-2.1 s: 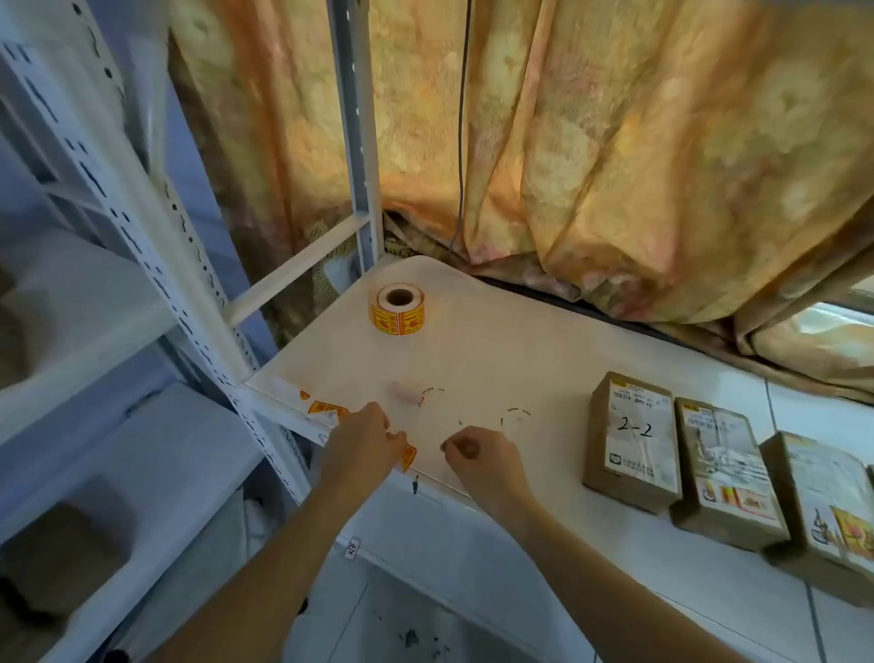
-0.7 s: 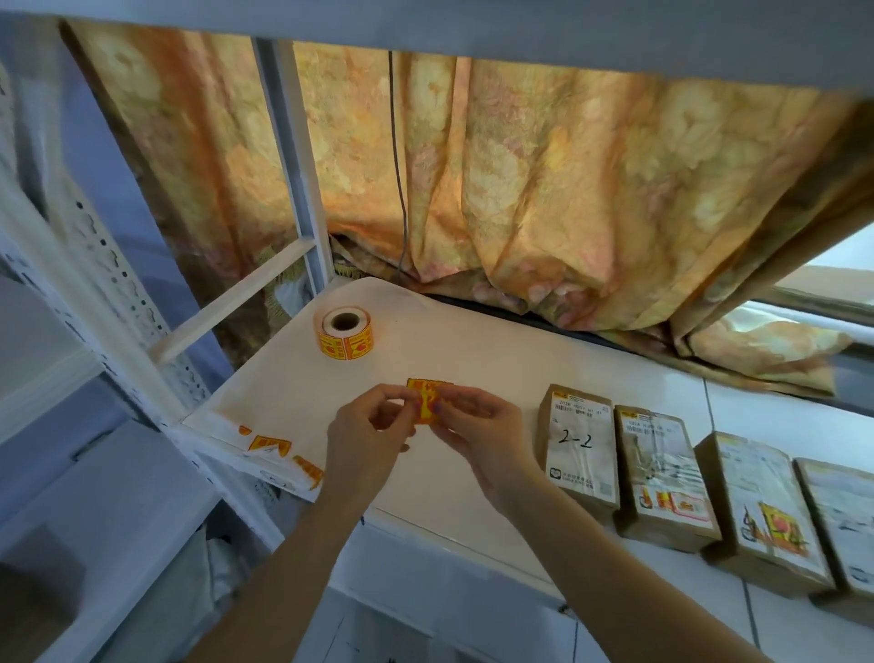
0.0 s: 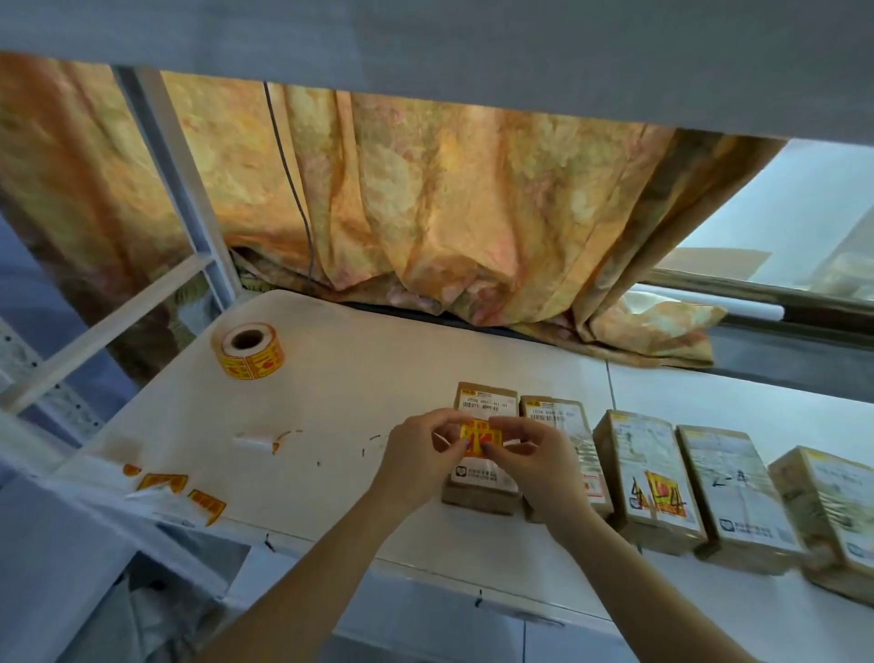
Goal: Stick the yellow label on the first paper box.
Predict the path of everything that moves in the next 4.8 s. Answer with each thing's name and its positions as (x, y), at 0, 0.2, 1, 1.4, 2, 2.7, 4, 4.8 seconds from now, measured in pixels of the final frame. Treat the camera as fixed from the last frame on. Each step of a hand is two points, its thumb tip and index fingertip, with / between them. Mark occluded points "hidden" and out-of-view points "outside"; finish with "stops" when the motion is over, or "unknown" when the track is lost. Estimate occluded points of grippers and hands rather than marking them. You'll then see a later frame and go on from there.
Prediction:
cardboard box marked 2-2: (483, 447) (483, 447) (483, 447) (483, 447) (483, 446) (479, 445) (458, 421) (446, 393)
yellow fragile label: (481, 436) (486, 445) (481, 449) (480, 451) (480, 453) (480, 455) (457, 429) (444, 398)
left hand: (469, 434)/(475, 412) (475, 443)/(481, 424) (480, 446)/(484, 435) (479, 441)/(483, 424) (470, 451)/(468, 418) (459, 457)/(461, 430) (434, 518)/(449, 461) (431, 474)/(439, 422)
right hand: (481, 443)/(487, 420) (486, 450)/(492, 430) (485, 450)/(481, 429) (480, 450)/(479, 435) (490, 469)/(498, 453) (495, 563)/(501, 498) (473, 500)/(474, 436) (454, 471)/(459, 401)

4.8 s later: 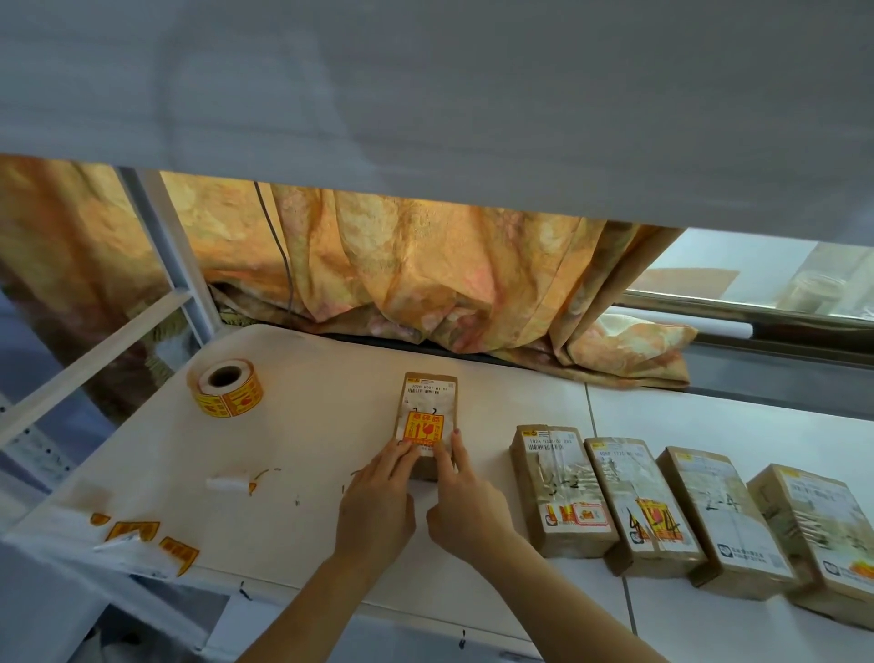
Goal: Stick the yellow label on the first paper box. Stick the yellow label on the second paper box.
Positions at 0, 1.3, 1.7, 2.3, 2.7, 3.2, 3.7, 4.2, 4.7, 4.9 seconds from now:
yellow fragile label: (178, 554) (178, 554) (178, 554) (170, 551) (199, 511) (375, 467) (536, 487) (568, 476) (566, 490) (566, 493)
left hand: (411, 509)/(418, 455) (304, 528)/(314, 517) (170, 569)/(178, 551) (166, 539)/(162, 563) (218, 507)/(202, 521) (391, 468)/(383, 457) (532, 493)/(531, 464) (570, 478)/(563, 443) (569, 490)/(570, 463) (572, 490)/(574, 463)
right hand: (435, 505)/(438, 432) (359, 528)/(345, 520) (248, 572)/(234, 575) (245, 578)/(229, 582) (223, 531)/(215, 530) (403, 472)/(392, 464) (544, 509)/(546, 467) (571, 486)/(570, 456) (568, 500)/(564, 472) (566, 501)/(559, 474)

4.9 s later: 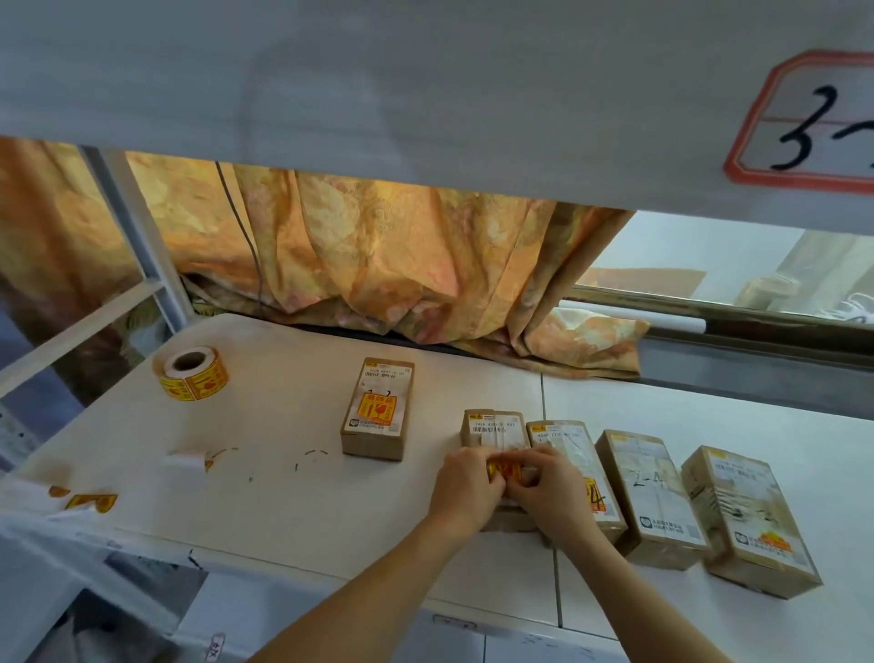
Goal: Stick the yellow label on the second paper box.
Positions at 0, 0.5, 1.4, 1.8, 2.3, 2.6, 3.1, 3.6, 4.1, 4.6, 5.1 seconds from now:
taped cardboard box with red print: (497, 468) (497, 468) (497, 468) (500, 469) (475, 447) (446, 421) (440, 414) stops
cardboard box marked 4-4: (576, 478) (576, 478) (576, 478) (576, 478) (576, 478) (576, 478) (576, 478) (576, 478) (573, 485) (556, 494) (521, 504)
yellow fragile label: (504, 470) (505, 467) (503, 474) (502, 474) (475, 452) (445, 426) (438, 418) stops
left hand: (506, 466)/(511, 442) (503, 461)/(509, 446) (499, 504)/(489, 491) (490, 511)/(485, 490) (459, 521)/(466, 493) (435, 462)/(441, 431) (432, 447)/(432, 419) (434, 442)/(436, 428) (470, 465)/(479, 433) (530, 508)/(536, 496) (484, 502)/(500, 478)
right hand: (502, 477)/(498, 453) (501, 476)/(499, 451) (515, 515)/(520, 495) (527, 551)/(518, 511) (483, 498)/(479, 461) (456, 472)/(455, 421) (449, 468)/(451, 415) (450, 469)/(451, 415) (552, 451)/(554, 454) (538, 496)/(560, 453) (499, 502)/(522, 460)

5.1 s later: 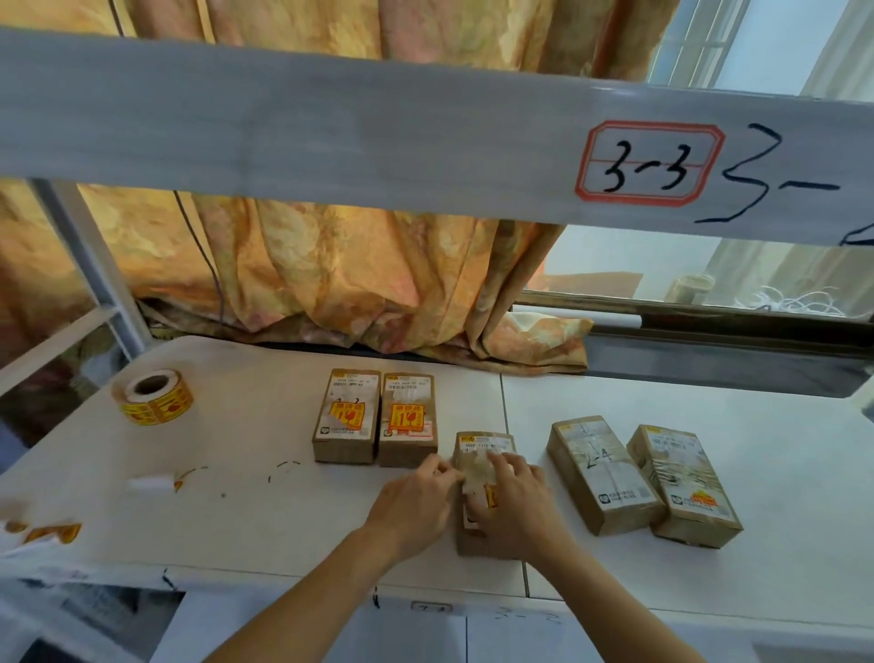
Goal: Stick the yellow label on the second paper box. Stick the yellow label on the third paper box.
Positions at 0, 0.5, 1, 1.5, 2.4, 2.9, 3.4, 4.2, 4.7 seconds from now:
yellow fragile label: (51, 536) (51, 536) (51, 536) (63, 536) (173, 448) (318, 434) (464, 457) (494, 499) (486, 500)
left hand: (452, 490)/(466, 468) (367, 471)/(378, 448) (134, 530)/(148, 510) (48, 567)/(45, 534) (148, 463)/(153, 457) (301, 423)/(307, 424) (449, 451)/(456, 441) (486, 484)/(489, 470) (495, 500)/(494, 479)
right hand: (465, 488)/(485, 450) (417, 473)/(407, 463) (222, 521)/(211, 515) (127, 548)/(119, 545) (166, 444)/(168, 451) (323, 450)/(318, 437) (461, 469)/(461, 450) (492, 510)/(490, 489) (490, 507)/(482, 491)

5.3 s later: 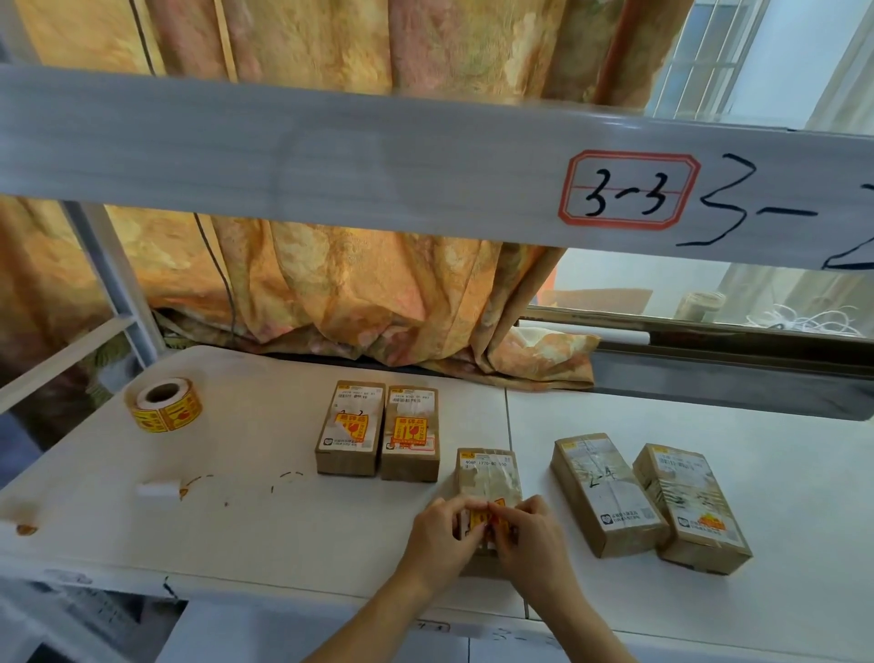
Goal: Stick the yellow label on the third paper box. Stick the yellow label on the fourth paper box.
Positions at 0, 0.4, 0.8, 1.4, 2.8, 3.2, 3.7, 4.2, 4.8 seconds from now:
cardboard box marked 4-4: (489, 510) (489, 510) (489, 510) (489, 510) (477, 441) stops
cardboard box marked 2-4: (609, 493) (609, 493) (609, 493) (609, 493) (609, 493) (603, 489) (575, 519) (551, 529) (553, 527)
yellow fragile label: (485, 518) (489, 519) (488, 518) (487, 519) (474, 447) stops
left hand: (488, 519)/(492, 496) (488, 520)/(491, 492) (488, 522)/(480, 485) (496, 556)/(481, 537) (463, 466)/(466, 431) (481, 491)/(478, 436) (464, 523)/(468, 492) (444, 512)/(450, 486) (248, 509)/(259, 494)
right hand: (491, 519)/(482, 495) (492, 519)/(485, 494) (503, 525)/(503, 493) (504, 559)/(505, 548) (490, 495)/(495, 477) (563, 497)/(585, 459) (548, 529)/(596, 491) (519, 495)/(554, 454) (309, 494)/(303, 488)

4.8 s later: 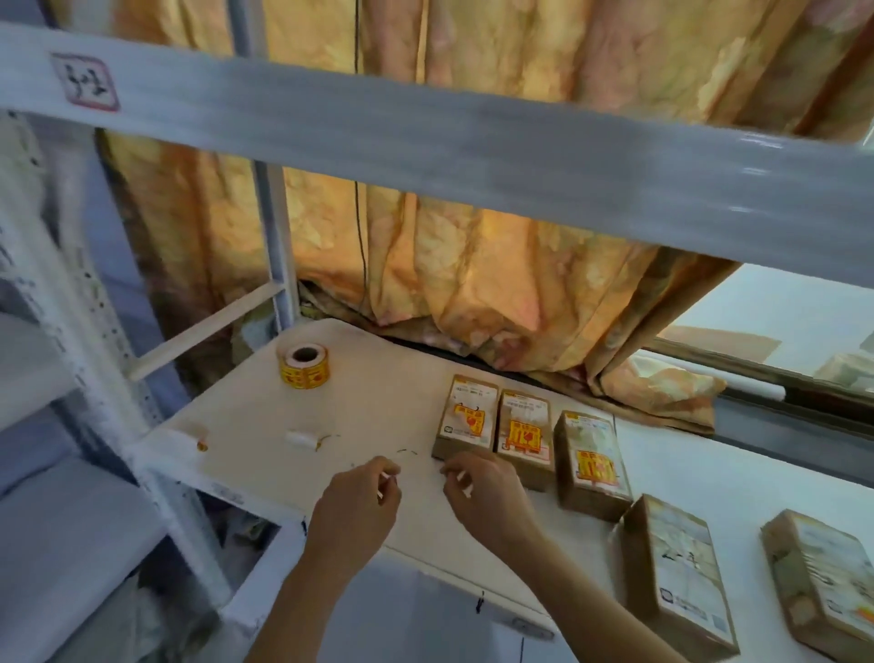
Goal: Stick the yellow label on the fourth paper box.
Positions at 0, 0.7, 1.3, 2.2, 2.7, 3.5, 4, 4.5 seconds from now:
yellow fragile label: (303, 439) (303, 439) (348, 422) (687, 576) (675, 586) stops
left hand: (394, 474)/(401, 463) (280, 427)/(277, 418) (335, 413)/(337, 415) (710, 571)/(709, 556) (699, 572)/(700, 559) (678, 573)/(679, 541) (682, 589)/(673, 544) (679, 588)/(672, 545)
right hand: (445, 474)/(438, 467) (305, 442)/(316, 442) (349, 420)/(339, 427) (701, 581)/(706, 570) (689, 592)/(692, 576) (692, 596)/(694, 569) (695, 621)/(695, 599) (716, 619)/(708, 607)

